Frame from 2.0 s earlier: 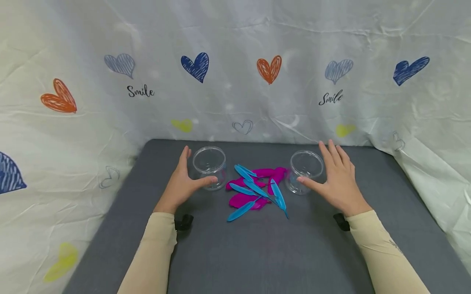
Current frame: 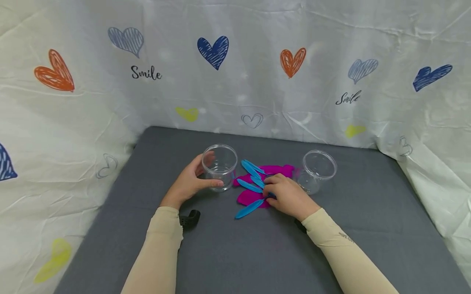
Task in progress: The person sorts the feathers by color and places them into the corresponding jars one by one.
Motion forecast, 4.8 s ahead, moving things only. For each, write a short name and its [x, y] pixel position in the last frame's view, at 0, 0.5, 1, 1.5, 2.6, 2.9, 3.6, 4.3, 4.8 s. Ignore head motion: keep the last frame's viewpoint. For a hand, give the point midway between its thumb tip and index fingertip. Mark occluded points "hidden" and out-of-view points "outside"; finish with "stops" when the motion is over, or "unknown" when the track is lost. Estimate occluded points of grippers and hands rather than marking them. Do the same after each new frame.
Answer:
blue feather: [249, 209] [249, 209] [249, 201] [249, 182] [256, 191] [251, 179] [229, 159] [219, 163] [224, 172]
magenta feather: [252, 198] [252, 198] [249, 196] [261, 189] [267, 200] stops
right hand: [251, 198] [252, 197] [254, 190] [254, 179] [256, 184] [255, 173] [235, 151] [214, 158] [215, 161]

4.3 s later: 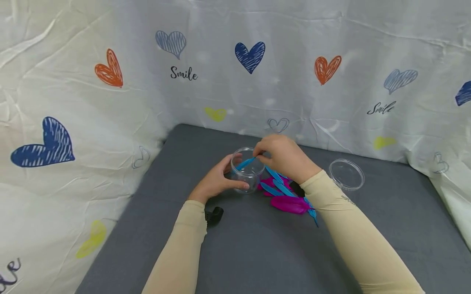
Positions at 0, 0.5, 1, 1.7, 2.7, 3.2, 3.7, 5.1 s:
blue feather: [246, 163] [250, 173] stops
blue feather: [278, 171] [278, 171] [278, 171] [277, 171] [279, 168] [281, 157] [266, 154] [246, 168]
right hand: [241, 159] [241, 161] [266, 168] [273, 178] [279, 175] [282, 162] [269, 155] [241, 158]

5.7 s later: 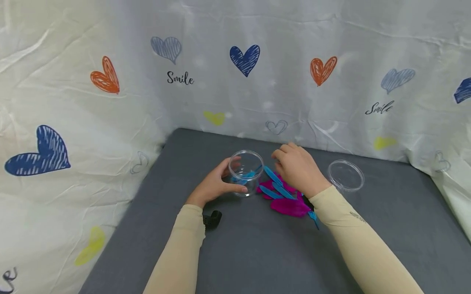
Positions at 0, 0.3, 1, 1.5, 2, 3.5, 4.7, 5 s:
blue feather: [272, 176] [272, 176] [272, 176] [272, 176] [272, 179] [276, 161] [249, 159] [245, 159]
right hand: [260, 161] [269, 172] [273, 188] [274, 189] [275, 190] [282, 171] [253, 160] [244, 159]

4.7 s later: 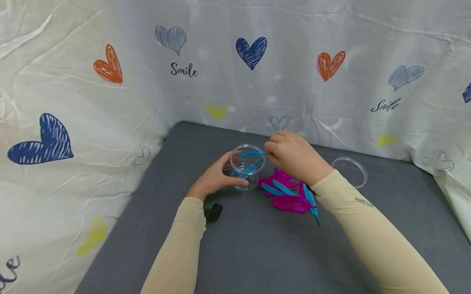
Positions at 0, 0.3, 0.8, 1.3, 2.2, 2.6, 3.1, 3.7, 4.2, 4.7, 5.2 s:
blue feather: [252, 154] [248, 154] [245, 167] [246, 170] hidden hidden hidden hidden hidden hidden hidden
pair of blue feathers: [311, 201] [311, 201] [311, 201] [311, 201] [311, 201] [322, 204] [327, 200] [332, 197] [320, 192] [290, 175] [269, 163]
right hand: [256, 155] [248, 154] [242, 158] [266, 173] [305, 216] [310, 219] [319, 218] [326, 217] [319, 208] [298, 189] [283, 166]

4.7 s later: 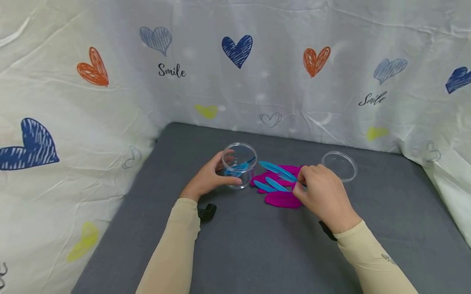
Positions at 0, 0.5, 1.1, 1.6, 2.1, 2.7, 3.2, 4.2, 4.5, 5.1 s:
pair of blue feathers: [277, 171] [257, 159] [242, 162] [236, 166] [239, 168] hidden hidden hidden hidden hidden
right hand: [289, 185] [273, 162] [250, 158] [235, 159] [251, 156] [290, 190] [286, 200] [281, 215] [283, 204] [285, 203]

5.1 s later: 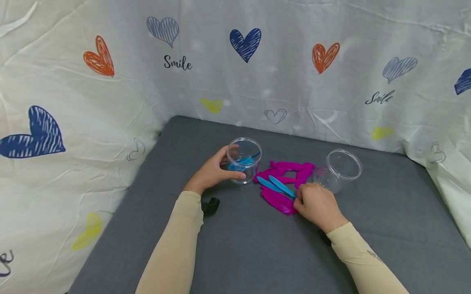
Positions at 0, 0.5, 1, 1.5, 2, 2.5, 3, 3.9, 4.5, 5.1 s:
blue feather: [282, 186] [285, 171] [274, 154] [254, 153] [247, 158] [244, 159] [244, 162] hidden hidden hidden
right hand: [287, 200] [293, 185] [286, 165] [267, 154] [254, 151] [241, 149] [249, 147] [276, 187] [275, 195] [279, 195]

